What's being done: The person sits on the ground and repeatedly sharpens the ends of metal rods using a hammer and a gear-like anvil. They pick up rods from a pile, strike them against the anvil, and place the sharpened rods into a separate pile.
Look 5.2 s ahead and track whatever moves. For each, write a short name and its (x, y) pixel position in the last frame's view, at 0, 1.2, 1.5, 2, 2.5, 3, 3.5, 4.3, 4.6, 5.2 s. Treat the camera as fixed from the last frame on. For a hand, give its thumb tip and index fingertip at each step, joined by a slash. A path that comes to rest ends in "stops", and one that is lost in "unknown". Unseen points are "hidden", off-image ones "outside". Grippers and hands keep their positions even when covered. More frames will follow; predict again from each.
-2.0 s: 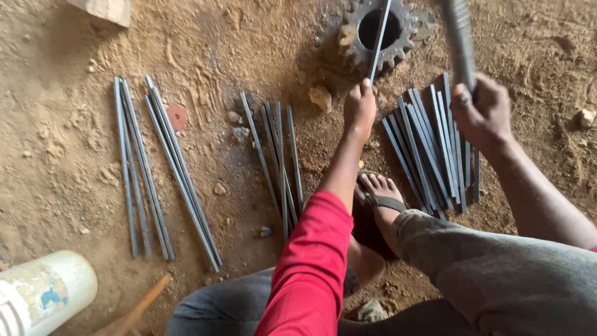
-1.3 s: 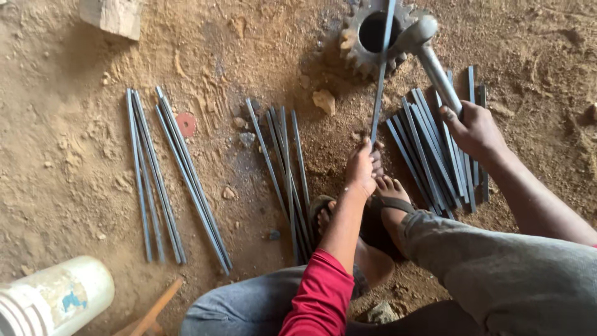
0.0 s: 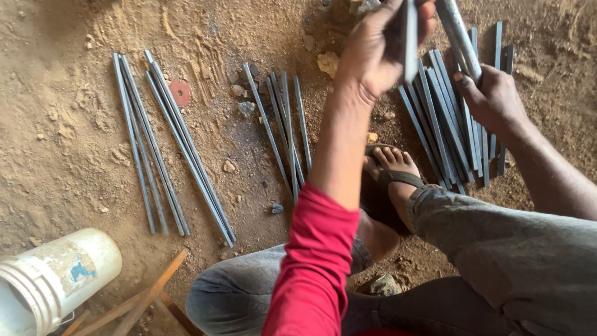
metal-handled hammer: (457, 33) outside (446, 36) (446, 36) (477, 35) (445, 16) outside (449, 24) (447, 27) (454, 40)
square metal rod: (410, 23) (383, 52) (395, 60) (418, 67) (406, 60) (386, 43) (384, 67) (438, 65) (431, 66) (425, 66)
left hand: (401, 0)/(423, 2) (368, 115)/(378, 125) (390, 87)/(405, 87) (397, 50)/(420, 49) (399, 47)/(411, 43) (381, 54)/(391, 53) (372, 119)/(378, 120) (414, 60)/(429, 31) (408, 62)/(421, 50) (396, 52)/(429, 59)
right hand: (461, 78)/(467, 90) (471, 47)/(468, 63) (458, 73)/(466, 84) (457, 80)/(465, 89) (479, 62)/(476, 83) (477, 43)/(480, 62) (470, 45)/(476, 59) (451, 85)/(455, 85) (446, 89)/(460, 81) (456, 74)/(463, 86)

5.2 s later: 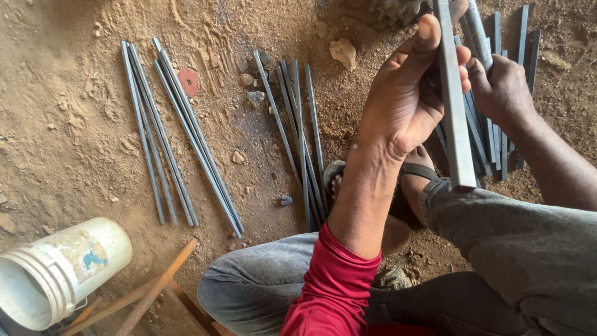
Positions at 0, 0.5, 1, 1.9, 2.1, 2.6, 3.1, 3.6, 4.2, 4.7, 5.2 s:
metal-handled hammer: (474, 26) (538, 7) outside (470, 17) (478, 28) (482, 33) (497, 12) outside (472, 6) (476, 38) (473, 40)
square metal rod: (448, 51) (400, 28) (399, 45) (438, 83) (448, 92) (455, 101) (382, 83) (385, 64) (393, 66) (463, 96) (454, 94)
left hand: (418, 36)/(452, 44) (395, 50)/(401, 57) (388, 97)/(397, 100) (419, 88)/(437, 67) (423, 74)/(441, 58) (425, 69)/(452, 51) (368, 149)/(379, 151) (365, 143)/(375, 147) (377, 136)/(392, 135) (435, 75)/(454, 49) (423, 75)/(446, 47)
right hand: (475, 62)/(482, 75) (516, 38)/(508, 61) (518, 16)/(511, 42) (475, 57)/(484, 78) (476, 60)/(482, 74) (483, 60)/(487, 79) (498, 44)/(498, 69) outside/(501, 20) (485, 45)/(487, 67) (468, 95)/(479, 88) (477, 76)/(482, 88)

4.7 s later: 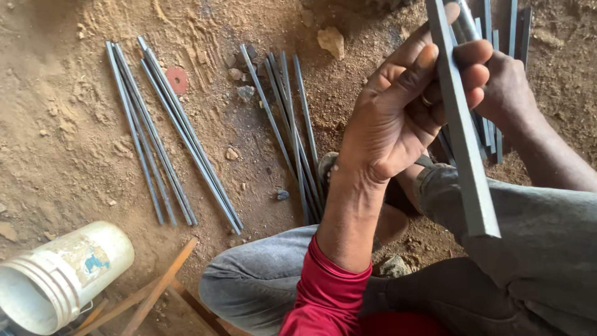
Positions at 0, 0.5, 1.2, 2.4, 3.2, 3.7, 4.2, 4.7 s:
metal-handled hammer: (466, 19) (464, 21) outside (466, 1) (468, 8) (468, 5) outside outside
square metal rod: (451, 79) (441, 78) (391, 22) (440, 61) (435, 50) (426, 47) outside outside
left hand: (420, 59)/(440, 31) (409, 60)/(432, 29) (387, 53)/(393, 51) (415, 65)/(427, 29) (407, 61)/(430, 30) (408, 93)/(434, 70) (383, 25)/(395, 42) (388, 22)/(405, 36)
right hand: (460, 78)/(472, 71) (468, 58)/(474, 71) (493, 33)/(485, 55) (464, 52)/(472, 58) (464, 53)/(474, 62) (471, 45)/(480, 63) (504, 12)/(495, 32) (484, 22)/(486, 38)

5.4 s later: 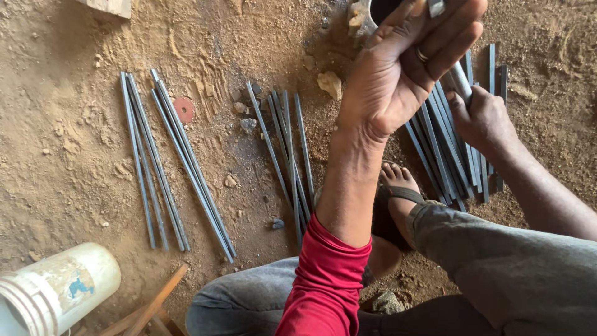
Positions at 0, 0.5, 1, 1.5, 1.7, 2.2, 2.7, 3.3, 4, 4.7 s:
metal-handled hammer: (457, 75) (454, 72) (444, 52) (498, 23) (452, 21) (444, 53) (459, 87) (452, 82) (431, 63) (448, 80)
square metal rod: (436, 6) (411, 8) (391, 31) (390, 14) (391, 12) (394, 9) (437, 2) (427, 4) outside outside
left hand: (417, 18)/(437, 4) (409, 20)/(430, 12) (389, 79)/(406, 79) (385, 47)/(395, 68) (386, 44)/(393, 59) (388, 62)/(408, 61) (420, 31)/(444, 17) (410, 21)/(433, 25) (384, 35)/(404, 12) (405, 22)/outside
right hand: (453, 95)/(465, 105) (452, 95)/(462, 106) (454, 96)/(459, 104) (480, 76)/(480, 92) (466, 66)/(467, 83) (454, 95)/(459, 107) (449, 98)/(460, 107) (445, 100)/(457, 113) (436, 105)/(444, 108) (442, 103)/(452, 109)

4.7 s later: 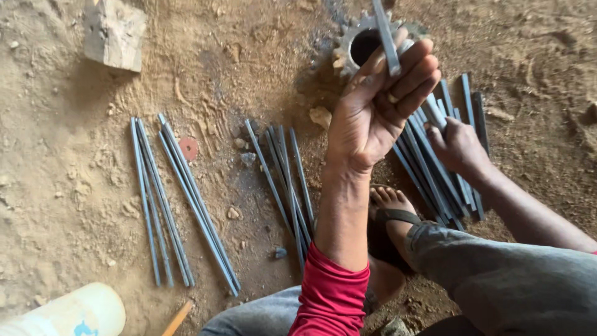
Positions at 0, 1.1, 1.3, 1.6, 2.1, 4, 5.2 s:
metal-handled hammer: (431, 106) (430, 103) (431, 105) (424, 84) (420, 55) hidden (432, 87)
square metal rod: (383, 28) (378, 29) (379, 30) (367, 53) (370, 48) (282, 188) (282, 188)
square metal rod: (198, 214) (198, 214) (198, 214) (198, 214) (198, 214) (168, 190) (388, 131)
left hand: (377, 64)/(401, 43) (359, 51)/(399, 35) (364, 51)/(404, 47) (370, 98)/(379, 105) (367, 95)/(375, 107) (216, 237)/(216, 237) (379, 114)/(400, 111)
right hand: (428, 127)/(438, 132) (429, 126)/(441, 136) (432, 127)/(441, 134) (438, 122)/(443, 132) (441, 101)/(447, 108) unknown

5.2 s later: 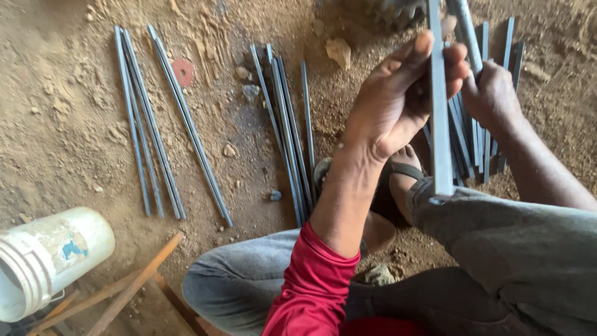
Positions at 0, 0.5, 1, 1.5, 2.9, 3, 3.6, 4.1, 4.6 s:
metal-handled hammer: (467, 33) (462, 25) (471, 26) (490, 8) (463, 34) (466, 38) (539, 6) outside (465, 21)
square metal rod: (437, 61) (438, 64) (409, 56) (402, 25) (446, 78) (444, 78) (390, 48) (386, 60) (390, 53)
left hand: (418, 46)/(443, 47) (417, 44)/(449, 42) (407, 52)/(423, 52) (399, 17)/(410, 35) (419, 40)/(450, 17) (419, 43)/(452, 27) (383, 66)/(392, 73) (370, 96)/(378, 103) (377, 97)/(389, 98)
right hand: (462, 69)/(471, 78) (463, 71)/(472, 77) (477, 63)/(475, 79) (492, 43)/(495, 54) (461, 82)/(473, 89) (461, 82)/(474, 90) (509, 50)/(497, 63) (518, 13)/(512, 33) (479, 59)/(481, 71)

